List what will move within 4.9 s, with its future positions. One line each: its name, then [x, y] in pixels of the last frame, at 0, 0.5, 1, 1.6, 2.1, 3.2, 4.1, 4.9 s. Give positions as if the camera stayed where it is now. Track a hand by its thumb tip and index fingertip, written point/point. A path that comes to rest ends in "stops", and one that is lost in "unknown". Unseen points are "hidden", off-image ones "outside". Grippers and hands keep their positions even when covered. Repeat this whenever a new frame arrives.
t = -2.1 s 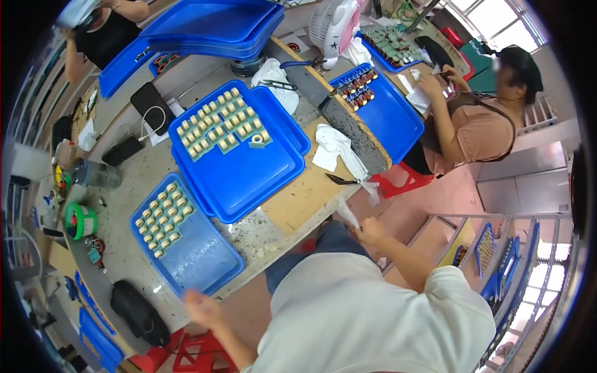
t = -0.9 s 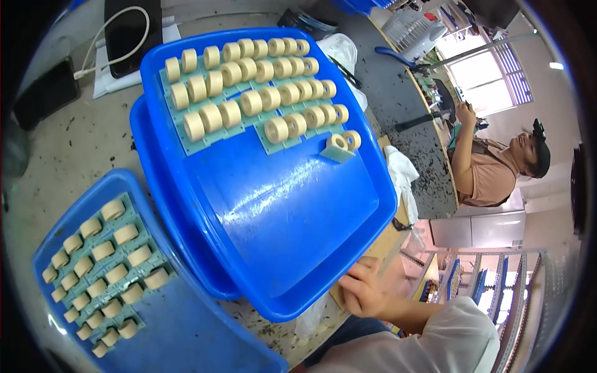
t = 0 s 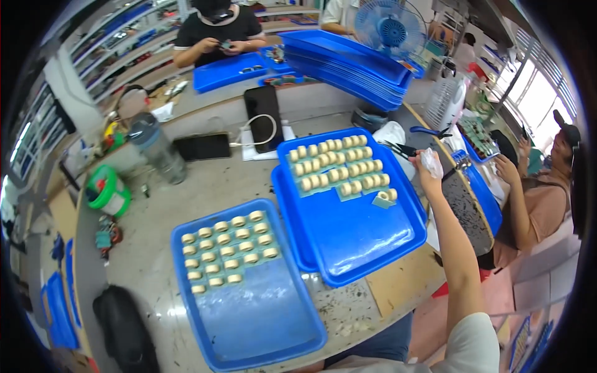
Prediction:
black-tipped plastic glue piping bag: [447, 261] [447, 261] [447, 261] [437, 283] [411, 290] [389, 255] [428, 243] [438, 249]
crumpled clear plastic bag: [432, 163] [413, 179] stops
left hand: [304, 263]/[295, 254] [294, 284]/[286, 273] [330, 326]/[324, 313] [375, 349]/[383, 335] [394, 310]/[397, 302] [385, 285]/[381, 283] [398, 298]/[391, 293] [244, 258]/[242, 251]
right hand: [417, 155]/[419, 153] [460, 260]/[465, 241] [449, 282]/[449, 276] [437, 272]/[436, 269] [416, 279]/[418, 271] [387, 267]/[383, 281] [432, 237]/[408, 228] [446, 237]/[430, 225]

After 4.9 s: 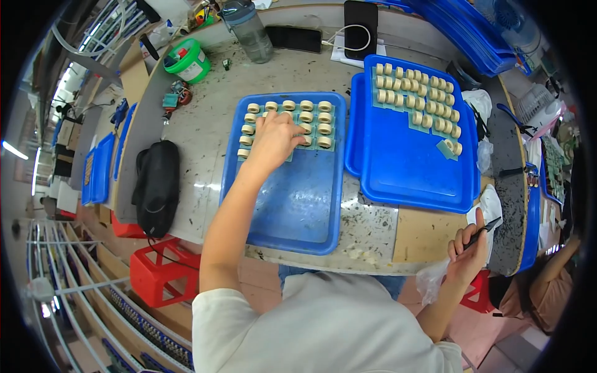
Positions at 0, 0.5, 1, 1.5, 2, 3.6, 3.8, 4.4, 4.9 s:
black-tipped plastic glue piping bag: [474, 237] [475, 233] [479, 243] [480, 236] [474, 233] [433, 218] [417, 217] [398, 210] [406, 228]
cream ring core on green square base: [447, 147] [447, 147] [447, 147] [447, 147] [447, 147] [375, 201] [363, 195] [345, 185] [357, 190]
left hand: [302, 140]/[303, 134] [305, 140]/[303, 135] [283, 122]/[283, 117] [279, 155]/[278, 146] [276, 155]/[275, 144] [358, 206]/[368, 191] [352, 204]/[358, 186] [335, 198]/[344, 183] [351, 205]/[350, 185]
right hand: [487, 231]/[479, 209] [486, 228]/[478, 206] [490, 240]/[487, 223] [490, 232]/[484, 216] [484, 229]/[476, 218] [429, 225]/[439, 215] [412, 226]/[427, 212] [406, 218]/[412, 208] [398, 243]/[418, 228]

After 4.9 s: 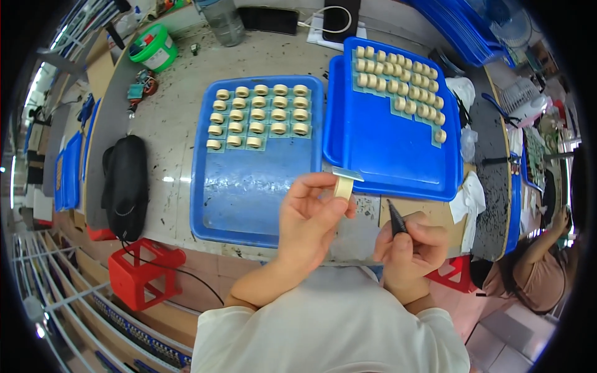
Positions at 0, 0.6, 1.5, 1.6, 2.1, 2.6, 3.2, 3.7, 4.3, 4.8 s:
black-tipped plastic glue piping bag: [398, 224] [381, 221] [385, 225] [382, 226] [388, 224] [429, 216] [410, 210] [404, 215] [380, 227] [370, 230]
cream ring core on green square base: [344, 185] [359, 206] [365, 210] [363, 213] [367, 211] [371, 184] [348, 182] [343, 193] [345, 197] [348, 214]
left hand: [338, 201]/[336, 179] [361, 230]/[343, 196] [357, 229]/[350, 200] [356, 226]/[353, 202] [349, 219]/[357, 202] [358, 196]/[366, 183] [326, 186]/[334, 172] [333, 210]/[331, 182] [346, 213]/[332, 190] [353, 232]/[331, 204]
right hand: [389, 239]/[411, 224] [369, 236]/[395, 225] [371, 242]/[395, 230] [369, 242]/[394, 230] [377, 239]/[400, 232] [440, 220]/[434, 221] [406, 225]/[418, 215] [397, 224]/[413, 217] [373, 241]/[394, 233] [361, 245]/[379, 240]

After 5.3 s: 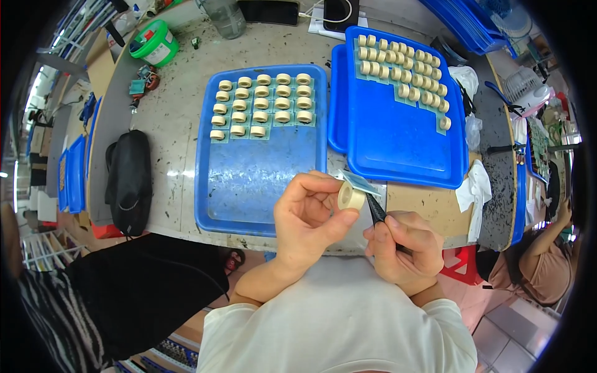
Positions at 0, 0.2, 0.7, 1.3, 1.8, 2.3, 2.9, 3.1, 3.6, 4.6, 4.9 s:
black-tipped plastic glue piping bag: [378, 213] [374, 209] [391, 196] [363, 208] [360, 210] [357, 205] [381, 208] [390, 204] [409, 198] [419, 193] [420, 191]
cream ring core on green square base: [353, 194] [352, 192] [368, 186] [345, 197] [342, 200] [336, 194] [322, 181] [286, 158] [284, 137] stops
left hand: [353, 216]/[334, 186] [348, 214]/[337, 187] [368, 201]/[366, 183] [329, 204]/[341, 191] [324, 210]/[337, 193] [325, 200]/[333, 188] [318, 188]/[316, 179] [289, 168]/[278, 158] [283, 143]/[274, 138] [283, 121]/[266, 120] [284, 134]/[264, 132]
right hand: [368, 229]/[388, 224] [364, 227]/[385, 221] [392, 210]/[403, 203] [357, 224]/[375, 217] [355, 227]/[373, 220] [354, 226]/[372, 216] [374, 224]/[390, 215] [384, 219]/[399, 210] [403, 212]/[420, 201] [414, 206]/[429, 196] [415, 205]/[430, 195]

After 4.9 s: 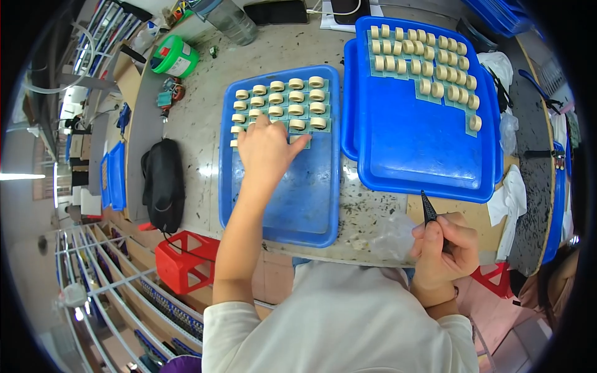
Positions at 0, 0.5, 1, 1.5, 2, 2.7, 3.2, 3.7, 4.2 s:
black-tipped plastic glue piping bag: [430, 213] [433, 211] [501, 178] [496, 173] [452, 222] [368, 248] [367, 249] [369, 249] [390, 251]
cream ring core on green square base: [424, 87] [424, 87] [424, 87] [413, 96] [372, 201] [341, 232] [344, 229] [346, 236] [343, 202]
left hand: [301, 140]/[281, 138] [297, 138]/[278, 135] [412, 100]/[412, 81] [412, 109]/[411, 88] [361, 218]/[362, 190] [351, 252]/[327, 219] [343, 249]/[330, 218] [339, 244]/[341, 224] [327, 208]/[339, 198]
right hand: [423, 227]/[440, 219] [428, 226]/[444, 213] [510, 179]/[515, 162] [507, 172]/[507, 163] [444, 233]/[465, 225] [360, 262]/[372, 260] [358, 265]/[370, 261] [361, 263]/[375, 262] [387, 258]/[400, 251]

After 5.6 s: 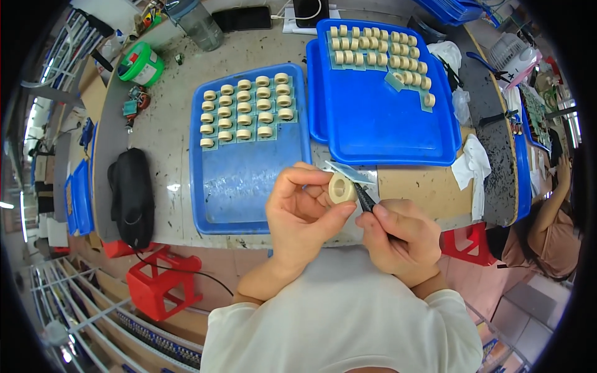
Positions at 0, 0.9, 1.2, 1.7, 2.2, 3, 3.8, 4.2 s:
black-tipped plastic glue piping bag: [367, 201] [364, 197] [364, 201] [405, 193] [420, 182] [428, 164] [406, 155] [409, 162]
cream ring core on green square base: [342, 186] [342, 187] [337, 183] [283, 140] [287, 130] stops
left hand: [349, 208]/[324, 178] [331, 193]/[335, 182] [326, 188]/[331, 179] [286, 146]/[278, 135] [288, 132]/[277, 128] [401, 207]/[395, 189] [395, 177]/[396, 180] [396, 185]/[392, 185]
right hand: [359, 220]/[378, 210] [355, 217]/[374, 205] [363, 222]/[379, 206] [399, 205]/[419, 191] [414, 195]/[433, 183] [432, 176]/[435, 162] [413, 156]/[383, 144] [410, 157]/[377, 148]

